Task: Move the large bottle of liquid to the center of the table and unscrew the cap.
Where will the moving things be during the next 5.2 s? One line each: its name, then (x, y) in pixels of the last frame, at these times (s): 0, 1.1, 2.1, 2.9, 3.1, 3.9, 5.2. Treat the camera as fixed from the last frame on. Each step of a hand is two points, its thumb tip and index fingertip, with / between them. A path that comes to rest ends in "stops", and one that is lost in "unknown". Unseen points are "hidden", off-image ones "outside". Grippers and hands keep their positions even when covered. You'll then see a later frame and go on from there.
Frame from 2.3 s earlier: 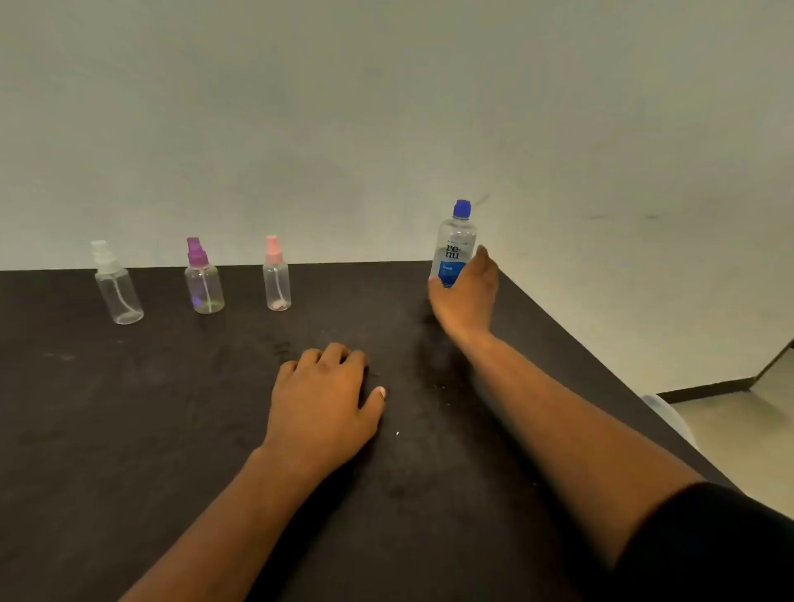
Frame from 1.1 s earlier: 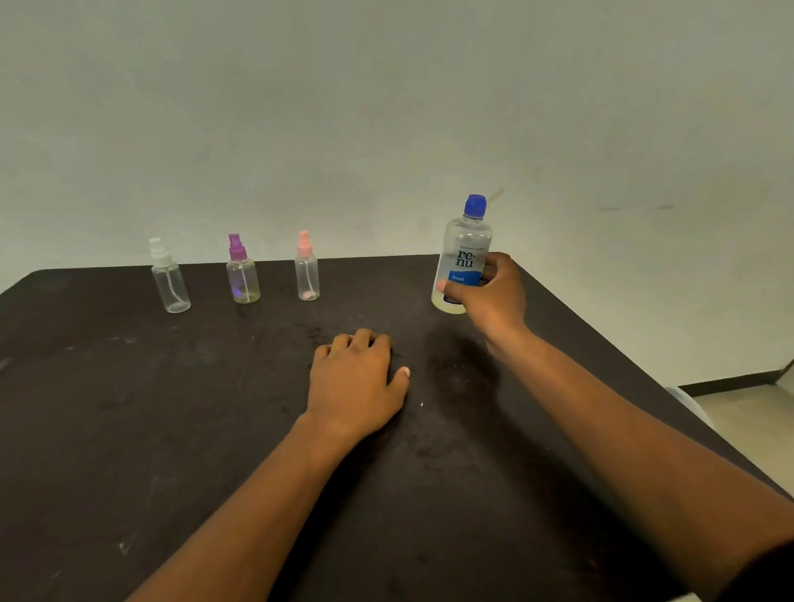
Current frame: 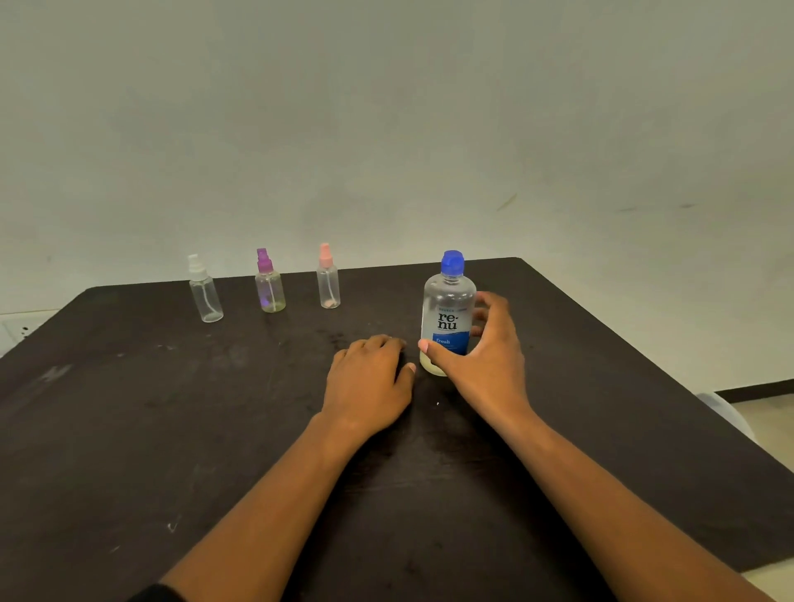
blue screw cap: (453, 262) (452, 264) (452, 266) (452, 268) (450, 269) (450, 268) (488, 371)
left hand: (411, 362)/(403, 342) (461, 349)/(443, 323) (458, 351)/(438, 318) (457, 351)/(440, 317) (456, 352)/(440, 316) (458, 351)/(438, 317) (455, 358)/(433, 324)
right hand: (421, 340)/(474, 292) (442, 265)/(448, 250) (444, 266)/(449, 255) (439, 267)/(448, 255) (456, 273)/(447, 255) (445, 275)/(448, 258) (486, 380)/(481, 356)

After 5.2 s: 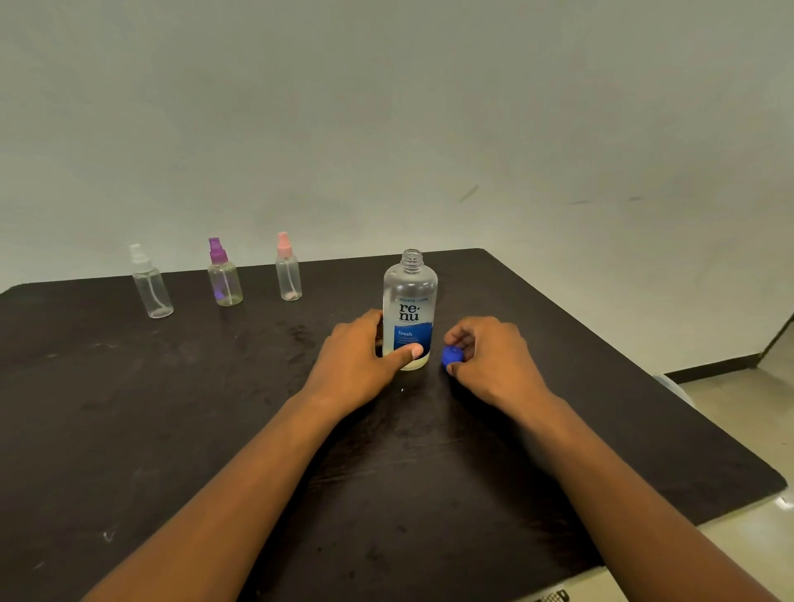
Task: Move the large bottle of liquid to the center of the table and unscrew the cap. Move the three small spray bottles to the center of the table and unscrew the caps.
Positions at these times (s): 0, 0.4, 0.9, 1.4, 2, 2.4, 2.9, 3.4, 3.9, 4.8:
slim clear bottle for pink sprayer: (289, 278) (289, 278) (289, 278) (284, 268) (273, 291) (266, 337) (270, 361) (264, 366) stops
pink spray cap with tube: (283, 245) (283, 245) (283, 245) (283, 246) (273, 260) (262, 302) (267, 320) (262, 323) (266, 321) (258, 323)
small clear bottle with purple print: (225, 283) (225, 283) (225, 283) (227, 272) (221, 294) (211, 349) (216, 373) stops
purple spray cap with tube: (217, 251) (217, 251) (217, 251) (215, 251) (210, 259) (200, 307) (202, 331) (212, 326) (206, 328) (205, 329)
left hand: (419, 344)/(396, 311) (385, 339)/(352, 299) (221, 278)/(219, 275) (240, 269)/(215, 265) (235, 276)/(220, 277) (228, 334)/(210, 320) (235, 363)/(218, 339) (225, 380)/(205, 341) (233, 379)/(216, 348) (141, 292)/(102, 282)
right hand: (450, 366)/(445, 342) (454, 335)/(466, 321) (268, 305)/(285, 277) (271, 271)/(300, 255) (260, 292)/(276, 275) (241, 341)/(269, 319) (238, 371)/(277, 345) (235, 392)/(278, 324) (253, 384)/(279, 339) (85, 447)/(94, 421)

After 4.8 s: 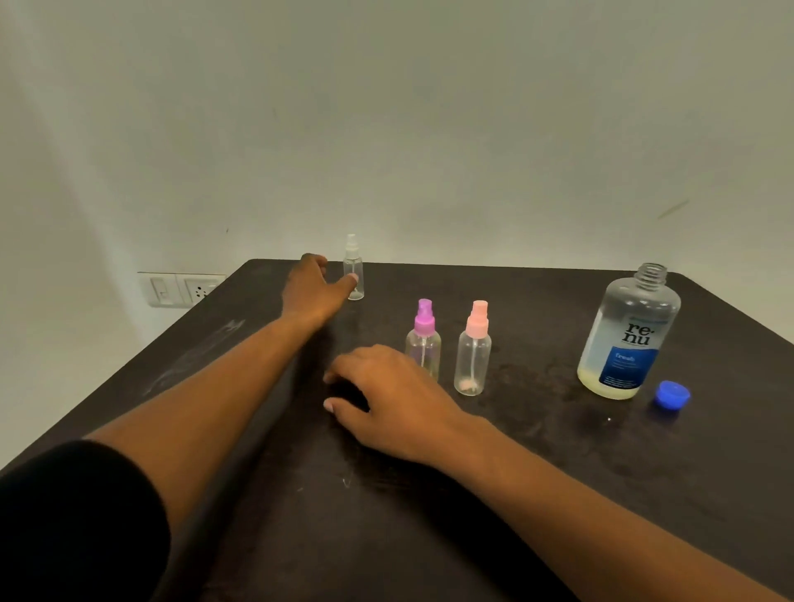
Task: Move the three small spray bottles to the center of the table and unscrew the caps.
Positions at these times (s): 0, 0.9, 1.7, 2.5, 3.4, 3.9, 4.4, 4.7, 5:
slim clear bottle for pink sprayer: (471, 364) (471, 364) (471, 364) (471, 364) (471, 364) (470, 365) (496, 348) (491, 361) (487, 364)
pink spray cap with tube: (478, 319) (478, 319) (478, 319) (478, 319) (478, 319) (476, 318) (511, 302) (506, 308) (514, 313)
small clear spray bottle with white cap: (354, 271) (339, 291) (317, 340) (329, 344) stops
left hand: (356, 276)/(326, 263) (353, 296)/(337, 290) (335, 347)/(324, 340) (357, 338)/(349, 284) (347, 345)/(335, 276) (350, 316)/(313, 247) (498, 355)/(488, 284) (520, 368)/(495, 326) (516, 370)/(492, 332)
right hand: (327, 399)/(331, 379) (329, 413)/(329, 390) (336, 413)/(338, 406) (482, 308)/(489, 287) (472, 332)/(484, 291) (464, 335)/(480, 295) (499, 309)/(513, 286) (501, 316)/(504, 289) (481, 313)/(510, 324)

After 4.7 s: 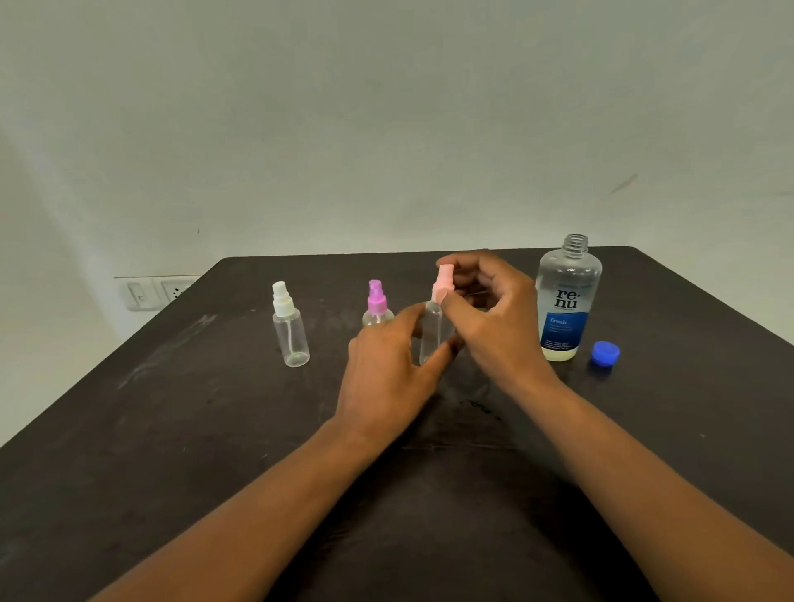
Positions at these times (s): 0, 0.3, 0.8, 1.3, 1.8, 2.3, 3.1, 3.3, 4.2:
slim clear bottle for pink sprayer: (434, 331) (432, 335) (429, 336) (429, 334) (432, 335) (432, 339) (437, 335) (437, 330) (447, 318)
pink spray cap with tube: (443, 282) (450, 286) (444, 291) (439, 292) (444, 291) (446, 296) (496, 241) (472, 275) (462, 325)
left hand: (458, 335)/(437, 300) (456, 338)/(436, 306) (448, 342)/(436, 315) (449, 341)/(436, 311) (454, 340)/(437, 305) (434, 351)/(434, 339) (453, 347)/(437, 307) (444, 346)/(429, 299) (441, 351)/(433, 312)
right hand: (439, 290)/(441, 265) (420, 288)/(449, 297) (428, 301)/(428, 286) (434, 294)/(447, 272) (433, 295)/(462, 260) (405, 308)/(449, 264) (482, 246)/(506, 216) (454, 272)/(473, 243) (448, 331)/(458, 304)

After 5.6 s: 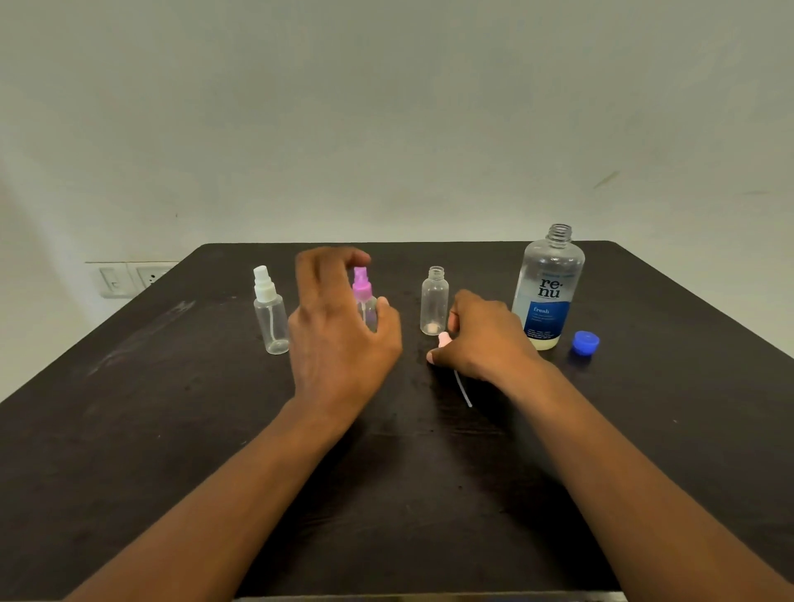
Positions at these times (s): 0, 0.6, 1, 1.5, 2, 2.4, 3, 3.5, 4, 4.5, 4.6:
pink spray cap with tube: (445, 340) (462, 384) stops
purple spray cap with tube: (361, 283) (358, 282) (397, 288) (420, 286) (419, 286) (418, 279) (468, 243) (401, 334) (387, 355) stops
left hand: (377, 296)/(359, 262) (379, 304)/(357, 290) (413, 311)/(390, 280) (413, 314)/(397, 275) (407, 315)/(391, 278) (413, 316)/(399, 285) (389, 298)/(364, 275) (387, 307)/(361, 277) (378, 301)/(353, 265) (369, 284)/(352, 252) (367, 280)/(351, 253)
right hand: (426, 355)/(451, 323) (412, 332)/(460, 304) (399, 264)/(428, 275) (390, 291)/(405, 286) (399, 293)/(408, 275) (397, 291)/(427, 233) (457, 254)/(489, 208) (387, 338)/(400, 323) (376, 354)/(388, 337) (376, 348)/(391, 339) (378, 345)/(395, 339)

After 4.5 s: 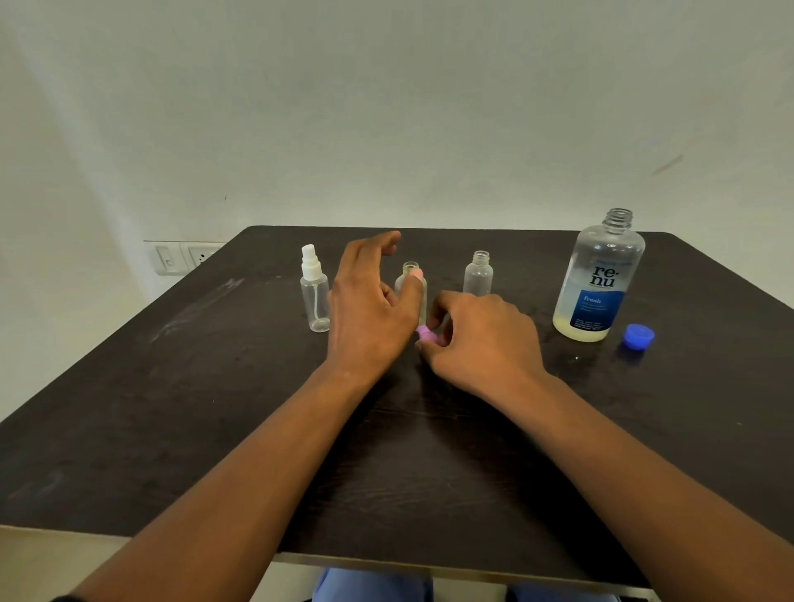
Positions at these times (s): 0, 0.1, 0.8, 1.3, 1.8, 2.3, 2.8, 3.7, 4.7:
small clear spray bottle with white cap: (315, 294) (315, 294) (315, 294) (315, 294) (318, 269) (411, 275) (411, 267) (437, 269) (453, 283)
left hand: (415, 266)/(398, 233) (413, 262)/(397, 234) (375, 257)/(379, 233) (355, 277)/(303, 233) (331, 292)/(316, 241) (413, 284)/(427, 237) (420, 272)/(416, 236) (445, 274)/(429, 242) (460, 282)/(438, 248)
right hand: (418, 330)/(434, 322) (420, 328)/(437, 322) (415, 325)/(441, 323) (412, 317)/(443, 313) (419, 299)/(445, 303) (421, 266)/(436, 255) (441, 260)/(448, 256) (455, 238)/(453, 251) (461, 236)/(461, 253)

